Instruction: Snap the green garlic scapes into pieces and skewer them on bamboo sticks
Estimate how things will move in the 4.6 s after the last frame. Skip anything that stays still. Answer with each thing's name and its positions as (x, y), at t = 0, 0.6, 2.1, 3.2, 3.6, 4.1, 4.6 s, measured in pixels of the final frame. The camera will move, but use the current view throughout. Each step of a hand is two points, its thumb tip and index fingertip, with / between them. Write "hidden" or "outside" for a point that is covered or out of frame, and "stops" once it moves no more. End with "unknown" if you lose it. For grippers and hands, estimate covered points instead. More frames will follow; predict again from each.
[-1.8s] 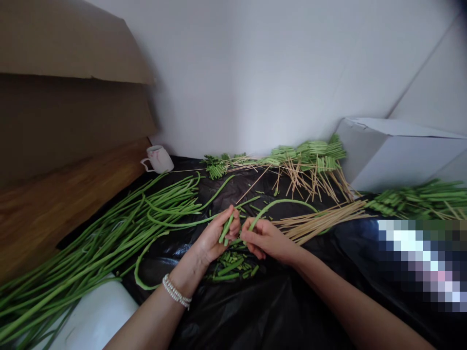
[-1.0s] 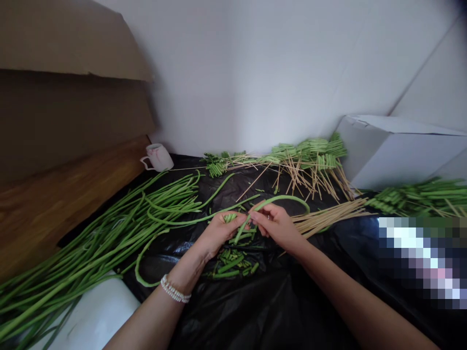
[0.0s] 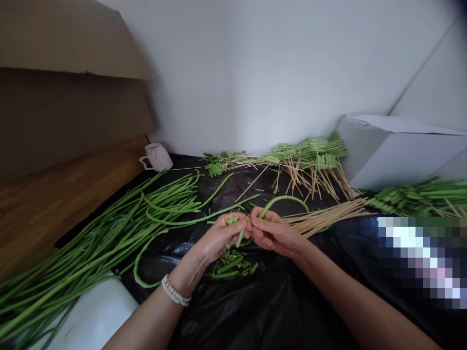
curved green garlic scape: (274, 199) (283, 207) (300, 212) (248, 194) (270, 201) (272, 203) (263, 196)
left hand: (248, 220)/(248, 231) (252, 222)/(247, 226) (243, 210)/(245, 219) (248, 216)/(243, 215) (252, 220)/(249, 228) (254, 226)/(252, 231) (240, 207)/(239, 219)
right hand: (252, 219)/(254, 226) (234, 248)/(247, 254) (252, 212)/(257, 218) (244, 222)/(250, 230) (248, 215)/(252, 218) (252, 215)/(256, 222) (247, 220)/(252, 229)

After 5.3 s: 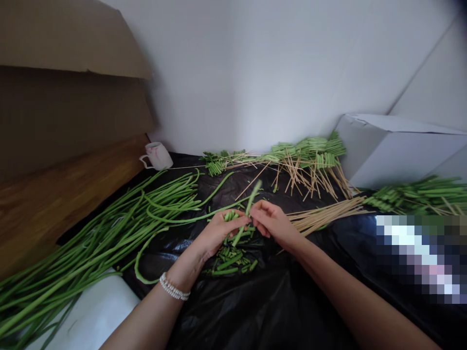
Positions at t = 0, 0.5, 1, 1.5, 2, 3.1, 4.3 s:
curved green garlic scape: (249, 208) (262, 212) (265, 212) (265, 212) (262, 217) (257, 216) (249, 222)
left hand: (251, 217)/(248, 221) (254, 225)/(249, 232) (254, 226)/(252, 232) (252, 223)/(251, 227) (246, 211)/(243, 217) (255, 223)/(251, 230) (254, 225)/(252, 229)
right hand: (249, 210)/(253, 217) (245, 216)/(252, 222) (248, 215)/(258, 234) (251, 212)/(259, 229) (241, 225)/(254, 243) (247, 214)/(256, 229) (250, 212)/(257, 230)

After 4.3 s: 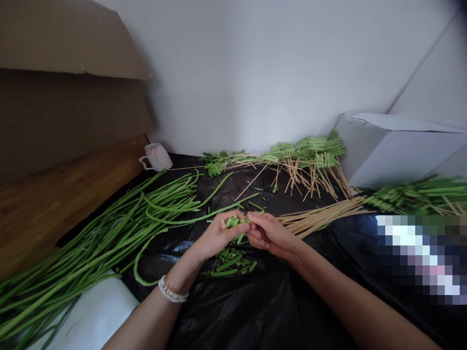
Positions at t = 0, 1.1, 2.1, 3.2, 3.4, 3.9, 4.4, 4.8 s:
long curled green garlic scape: (195, 220) (195, 220) (198, 216) (265, 166) (258, 169) (247, 174) (253, 178) (250, 181)
handful of snapped scape pieces: (232, 223) (224, 214) (238, 233) stops
left hand: (253, 226)/(251, 230) (243, 217)/(238, 218) (209, 212)/(213, 210) (233, 210)/(240, 205) (241, 214)/(246, 210) (248, 223)/(252, 219) (243, 213)/(240, 216) (239, 210)/(239, 205)
right hand: (248, 213)/(256, 231) (241, 227)/(250, 235) (250, 213)/(252, 220) (282, 185)/(280, 186) (274, 190)/(273, 191) (258, 202)/(259, 201) (255, 205)/(260, 206) (251, 209)/(255, 211)

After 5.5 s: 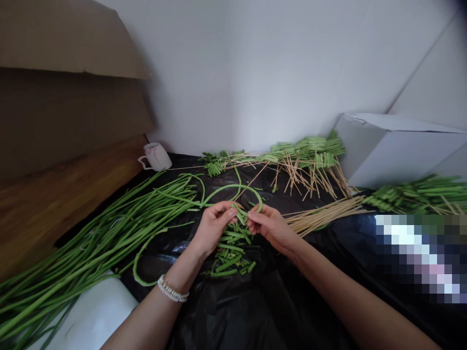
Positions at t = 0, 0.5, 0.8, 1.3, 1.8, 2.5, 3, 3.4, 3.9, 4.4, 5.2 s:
long curled green garlic scape: (244, 186) (247, 187) (245, 184) (247, 184) (244, 187) (263, 164) (287, 179) (285, 180) (284, 181) (293, 192) (291, 206)
wavy green garlic scape: (207, 205) (207, 205) (207, 205) (207, 205) (207, 205) (215, 186) (270, 187) stops
handful of snapped scape pieces: hidden hidden hidden (221, 209) (231, 220) (225, 216) (221, 214) (227, 220) stops
left hand: (239, 210)/(240, 207) (237, 207)/(239, 217) (251, 229)/(248, 235) (225, 200)/(224, 204) (247, 218)/(245, 220) (215, 195)/(216, 196) (238, 206)/(244, 218) (249, 222)/(249, 231) (248, 221)/(248, 226) (238, 209)/(239, 212) (247, 222)/(243, 231)
right hand: (249, 213)/(252, 216) (248, 216)/(249, 217) (254, 210)/(254, 214) (243, 223)/(249, 224) (241, 229)/(241, 226) (278, 187)/(278, 189) (254, 209)/(252, 208) (255, 206)/(253, 206) (256, 207)/(256, 209) (248, 214)/(250, 214) (246, 219)/(249, 219)

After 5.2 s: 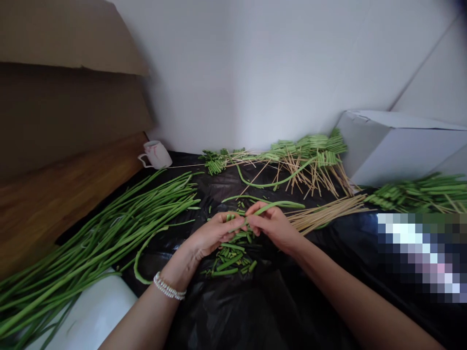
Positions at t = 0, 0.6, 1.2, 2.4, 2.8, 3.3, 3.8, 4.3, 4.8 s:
long curled green garlic scape: (292, 204) (290, 202) (289, 199) (281, 203) (282, 204) (280, 199) (275, 204) (271, 195) (263, 189)
handful of snapped scape pieces: (230, 218) (233, 220) (232, 219) (227, 220) (231, 221) (226, 217) (216, 210) (228, 223) (227, 237)
left hand: (247, 220)/(243, 230) (248, 221)/(249, 232) (239, 220)/(250, 219) (246, 217)/(251, 230) (248, 226)/(251, 228) (237, 221)/(245, 219) (231, 207)/(233, 207) (248, 223)/(249, 234) (246, 230)/(255, 231)
right hand: (247, 218)/(249, 217) (249, 213)/(253, 213) (252, 208)/(251, 211) (255, 208)/(259, 212) (249, 213)/(253, 216) (245, 220)/(246, 219) (255, 210)/(256, 214) (259, 205)/(261, 206) (252, 212)/(254, 212)

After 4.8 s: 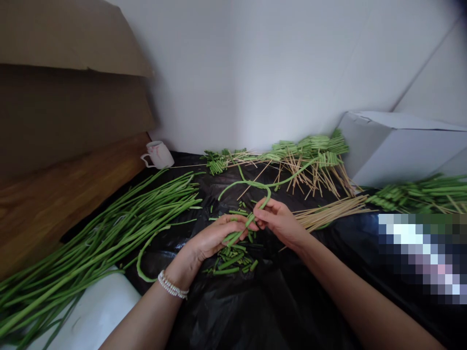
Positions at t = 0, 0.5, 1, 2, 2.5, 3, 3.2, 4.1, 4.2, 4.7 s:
long curled green garlic scape: (265, 189) (247, 182) (247, 193) (263, 191) (264, 193) (266, 189) (264, 190) (267, 194) (269, 195) (274, 193)
handful of snapped scape pieces: (229, 236) (231, 221) (233, 222) (229, 221) (231, 221) (228, 218) (226, 215) (232, 222) stops
left hand: (248, 229)/(257, 230) (244, 225)/(248, 230) (254, 227)/(249, 230) (249, 223)/(252, 230) (248, 228)/(255, 227) (242, 223)/(247, 222) (241, 219)/(245, 218) (250, 230)/(249, 234) (249, 229)/(252, 233) (244, 227)/(253, 226)
right hand: (254, 212)/(256, 212) (249, 218)/(251, 217) (248, 221)/(247, 219) (258, 208)/(252, 205) (261, 206)/(257, 202) (253, 215)/(252, 215) (251, 217)/(250, 216) (259, 208)/(257, 207) stops

